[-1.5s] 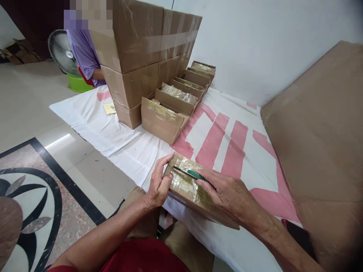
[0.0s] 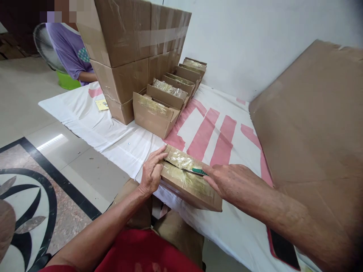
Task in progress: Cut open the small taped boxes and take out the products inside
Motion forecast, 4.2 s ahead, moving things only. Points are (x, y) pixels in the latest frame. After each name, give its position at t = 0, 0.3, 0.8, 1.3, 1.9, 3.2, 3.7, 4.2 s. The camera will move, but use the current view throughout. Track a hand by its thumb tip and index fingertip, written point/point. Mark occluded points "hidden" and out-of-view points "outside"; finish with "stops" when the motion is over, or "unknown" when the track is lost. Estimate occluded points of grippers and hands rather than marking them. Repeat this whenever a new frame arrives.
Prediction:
small brown cardboard box: (189, 180) (189, 181) (190, 180) (190, 180) (190, 179) (194, 186) (189, 190) (189, 187)
green utility knife: (199, 172) (197, 172) (205, 177) (222, 183) (221, 187) (238, 217) stops
left hand: (161, 165)/(169, 156) (160, 165)/(169, 155) (159, 166)/(168, 154) (160, 166)/(168, 154) (160, 167)/(167, 155) (154, 181)/(158, 182) (149, 187)/(156, 192) (148, 188)/(156, 194)
right hand: (208, 176)/(207, 181) (203, 176)/(203, 177) (218, 184)/(214, 185) (230, 188)/(227, 188) (232, 193)/(228, 191) (225, 190)/(219, 172) (204, 174)/(199, 167) (206, 153)/(204, 149)

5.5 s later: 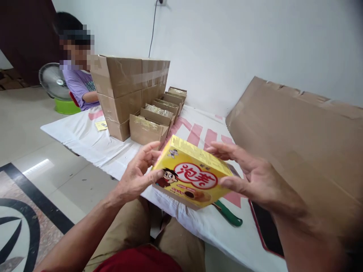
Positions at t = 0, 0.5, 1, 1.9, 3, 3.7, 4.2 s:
small brown cardboard box: (190, 206) (190, 206) (190, 206) (190, 206) (194, 176) (194, 174) (187, 170)
yellow snack box: (193, 174) (198, 108) (138, 136) (142, 140) stops
left hand: (164, 170)/(161, 144) (168, 102)/(160, 92) (124, 135)/(123, 131) (135, 139)/(133, 137) (161, 180)/(159, 161) (167, 168)/(164, 158) (166, 169)/(164, 158)
right hand: (212, 177)/(207, 147) (217, 124)/(225, 106) (153, 140)/(154, 132) (151, 144)/(150, 138) (210, 211)/(216, 184) (222, 204)/(224, 197) (184, 179)/(180, 185)

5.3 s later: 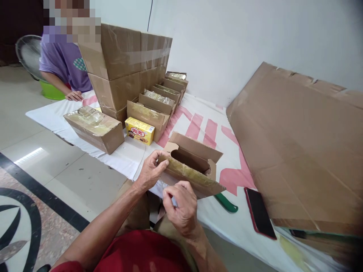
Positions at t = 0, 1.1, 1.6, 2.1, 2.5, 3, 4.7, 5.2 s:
small brown cardboard box: (190, 168) hidden hidden (189, 168) (193, 169) (205, 168) (179, 171) (182, 166)
yellow snack box: (140, 131) (140, 131) (140, 131) (140, 131) (140, 131) (140, 131) hidden (148, 123)
right hand: (169, 190)/(165, 198) (320, 260)/(318, 271) (298, 258)/(307, 259) (318, 270)/(308, 261) (226, 210)/(236, 188) (212, 195)/(236, 167) (193, 194)/(209, 170) (192, 180)/(209, 160)

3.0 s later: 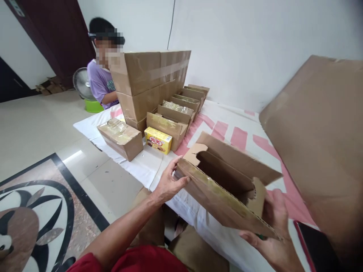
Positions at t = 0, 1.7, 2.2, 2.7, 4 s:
small brown cardboard box: (227, 187) (196, 186) (199, 181) (194, 176) (169, 168)
yellow snack box: (158, 141) hidden (163, 133) stops
small cardboard box with wrinkled tape: (120, 138) (120, 138) (120, 138) (114, 133) (112, 132)
right hand: (237, 223)/(271, 190) (212, 217)/(233, 189) (211, 200)/(233, 178) (204, 194)/(225, 173) (185, 198)/(201, 161)

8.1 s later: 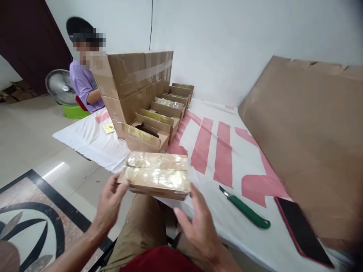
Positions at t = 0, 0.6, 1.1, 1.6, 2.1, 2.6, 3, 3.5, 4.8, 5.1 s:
green utility knife: (246, 209) (246, 209) (246, 209) (235, 203) (261, 196) (189, 179) (189, 181) (198, 181) hidden (242, 200)
small cardboard box with wrinkled tape: (157, 175) (199, 190) (192, 190) (191, 192) (193, 189) (187, 186) (184, 187) (190, 189) (195, 188) (196, 188)
left hand: (127, 179)/(127, 173) (170, 192)/(165, 178) (165, 188)/(160, 181) (164, 186)/(160, 178) (159, 174)/(158, 165) (162, 171)/(164, 161) (161, 172)/(168, 165) (162, 172)/(163, 165) (164, 168)/(169, 169) (164, 176)/(164, 168)
right hand: (178, 205)/(185, 181) (219, 219)/(223, 201) (215, 229)/(214, 207) (244, 212)/(240, 204) (258, 204)/(251, 196) (192, 182)/(188, 179) (198, 183)/(195, 184) (205, 183)/(201, 183) unknown

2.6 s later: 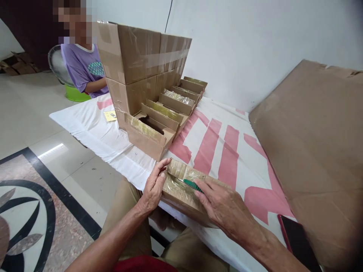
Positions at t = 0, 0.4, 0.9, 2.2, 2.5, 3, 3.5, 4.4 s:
green utility knife: (192, 184) (191, 186) (202, 188) hidden (246, 215) (248, 233) stops
small cardboard box with wrinkled tape: (190, 193) (186, 193) (193, 197) (199, 197) (201, 198) (201, 199) (193, 208) (196, 206)
green and white drink carton: hidden hidden hidden hidden hidden hidden (189, 199) (183, 193)
left hand: (164, 172)/(168, 161) (162, 174)/(171, 167) (164, 174)/(166, 165) (167, 170)/(171, 170) (167, 178)/(168, 169) (161, 184)/(164, 170) (147, 197)/(159, 204) (148, 198)/(161, 204)
right hand: (197, 190)/(192, 185) (204, 192)/(199, 192) (211, 194)/(205, 191) unknown

